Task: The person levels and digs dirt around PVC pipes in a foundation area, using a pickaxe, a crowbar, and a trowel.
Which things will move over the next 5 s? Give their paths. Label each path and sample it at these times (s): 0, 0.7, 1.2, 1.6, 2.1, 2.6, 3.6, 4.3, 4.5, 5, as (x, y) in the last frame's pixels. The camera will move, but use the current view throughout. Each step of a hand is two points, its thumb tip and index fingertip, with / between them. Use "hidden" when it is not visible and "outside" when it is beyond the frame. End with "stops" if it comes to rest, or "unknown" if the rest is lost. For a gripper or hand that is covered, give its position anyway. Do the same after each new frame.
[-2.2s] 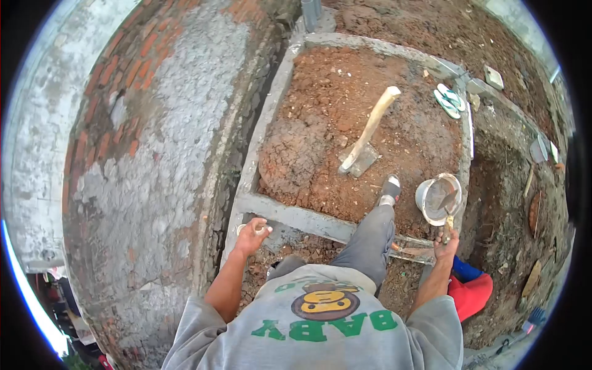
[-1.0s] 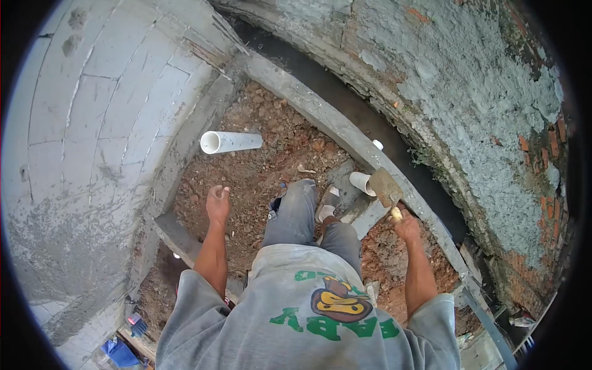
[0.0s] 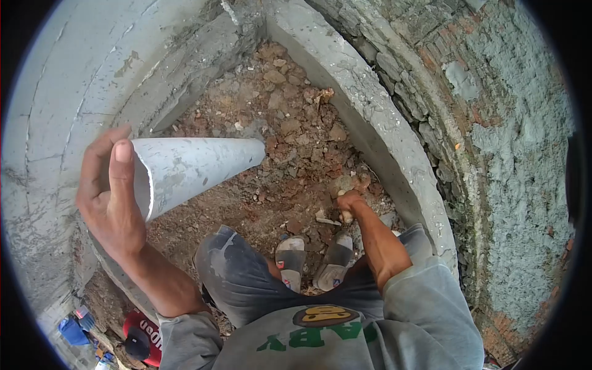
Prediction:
wooden-handled trowel: (344, 192) (328, 194) (320, 177) (365, 186) (320, 188) (355, 163) (333, 201) (322, 188) (321, 188) (328, 175)
left hand: (120, 141)/(123, 131) (116, 149)/(121, 135) (121, 139)/(120, 134) (118, 141)/(121, 134) (117, 138)/(120, 133) (111, 145)/(118, 131) (113, 148)/(117, 131) (133, 170)/(132, 138) (118, 143)/(119, 135) (117, 145)/(117, 133)
right hand: (341, 206)/(343, 207) (316, 198)/(319, 201) (317, 202)/(325, 194) (359, 206)/(368, 204) (321, 217)/(329, 203) (355, 182)/(363, 173) (326, 211)/(334, 205) (312, 202)/(317, 204) (310, 204)/(312, 206) (323, 200)/(326, 197)

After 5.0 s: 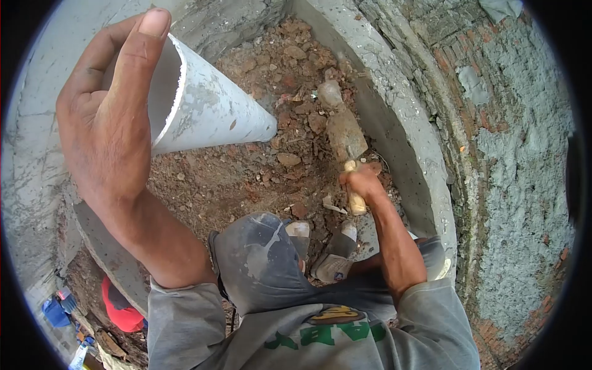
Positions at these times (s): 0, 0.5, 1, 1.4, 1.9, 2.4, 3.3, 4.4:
wooden-handled trowel: (350, 153) (329, 202) (312, 178) (316, 181) (335, 193) (359, 167) (332, 175) (331, 186)
left hand: (154, 15)/(145, 28) (137, 78)/(164, 11) (117, 26)/outside (132, 65)/(172, 9) (134, 65)/(175, 7) (146, 1)/(152, 16) (164, 56)/(174, 21) (137, 52)/(148, 7)
right hand: (343, 179)/(345, 177) (322, 212)/(325, 216) (300, 190)/(304, 193) (312, 193)/(313, 194) (328, 204)/(329, 207) (348, 187)/(357, 186) (325, 188)/(326, 190) (322, 198)/(328, 200)

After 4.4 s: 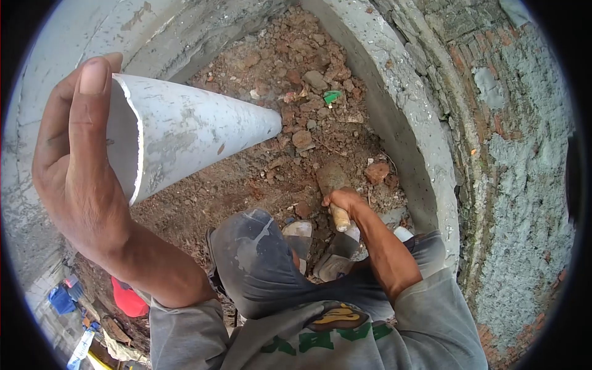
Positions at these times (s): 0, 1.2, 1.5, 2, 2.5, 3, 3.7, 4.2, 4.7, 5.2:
wooden-handled trowel: (335, 190) (321, 178) (316, 176) (301, 208) (288, 193) (335, 197) (318, 147) (350, 176) (325, 149) (372, 154)
left hand: (94, 109)/(98, 46) (108, 118)/(106, 48) (96, 101)/(109, 50) (87, 81)/(98, 54) (93, 72)/(105, 63) (98, 75)/(105, 65) (95, 69)/(107, 67) (93, 105)/(111, 58) (101, 122)/(111, 56) (99, 119)/(111, 51)
right hand: (325, 202)/(331, 204) (309, 192)/(311, 196) (307, 182)/(308, 184) (298, 222)/(298, 224) (292, 194)/(294, 201) (338, 213)/(348, 208) (315, 173)/(322, 166) (341, 187)/(349, 186) (324, 182)/(333, 170) (361, 166)/(365, 168)

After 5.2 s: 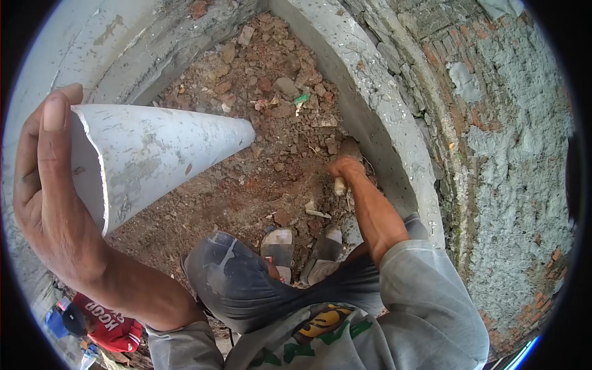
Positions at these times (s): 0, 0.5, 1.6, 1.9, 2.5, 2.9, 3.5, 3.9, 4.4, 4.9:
wooden-handled trowel: (347, 157) (348, 159) (332, 175) (314, 167) (295, 195) (291, 191) (294, 189) (324, 180) (311, 179) (340, 176)
left hand: (66, 153)/(70, 83) (63, 148)/(74, 81) (58, 123)/(62, 87) (70, 144)/(84, 89) (57, 110)/(68, 92) (58, 108)/(66, 91) (58, 130)/(65, 84) (59, 135)/(60, 87) (67, 140)/(83, 89) (52, 102)/(63, 92)
right hand: (337, 170)/(341, 171) (340, 181)/(347, 177) (326, 188)/(335, 183) (315, 186)/(323, 177) (292, 209)/(299, 206) (291, 212)/(299, 204) (291, 199)/(295, 201) (329, 199)/(336, 190) (307, 195)/(315, 189) (337, 196)/(347, 189)

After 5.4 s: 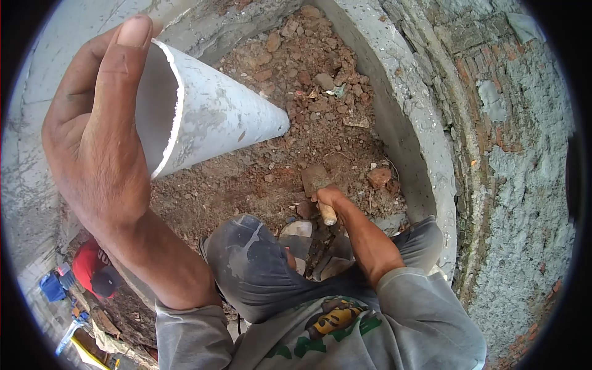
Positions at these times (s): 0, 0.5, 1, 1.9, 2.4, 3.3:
wooden-handled trowel: (319, 189) (344, 180) (342, 141) (358, 159) (347, 170) (366, 151)
left hand: (135, 36)/(139, 35) (138, 23)/(145, 30) (143, 32)/(147, 43) (138, 25)/(141, 37) (137, 25)/(145, 35) (142, 17)/(146, 32)
right hand: (313, 198)/(318, 201) (339, 194)/(348, 192) (337, 164)/(341, 162) (356, 173)/(362, 166) (340, 181)/(349, 178) (359, 156)/(365, 156)

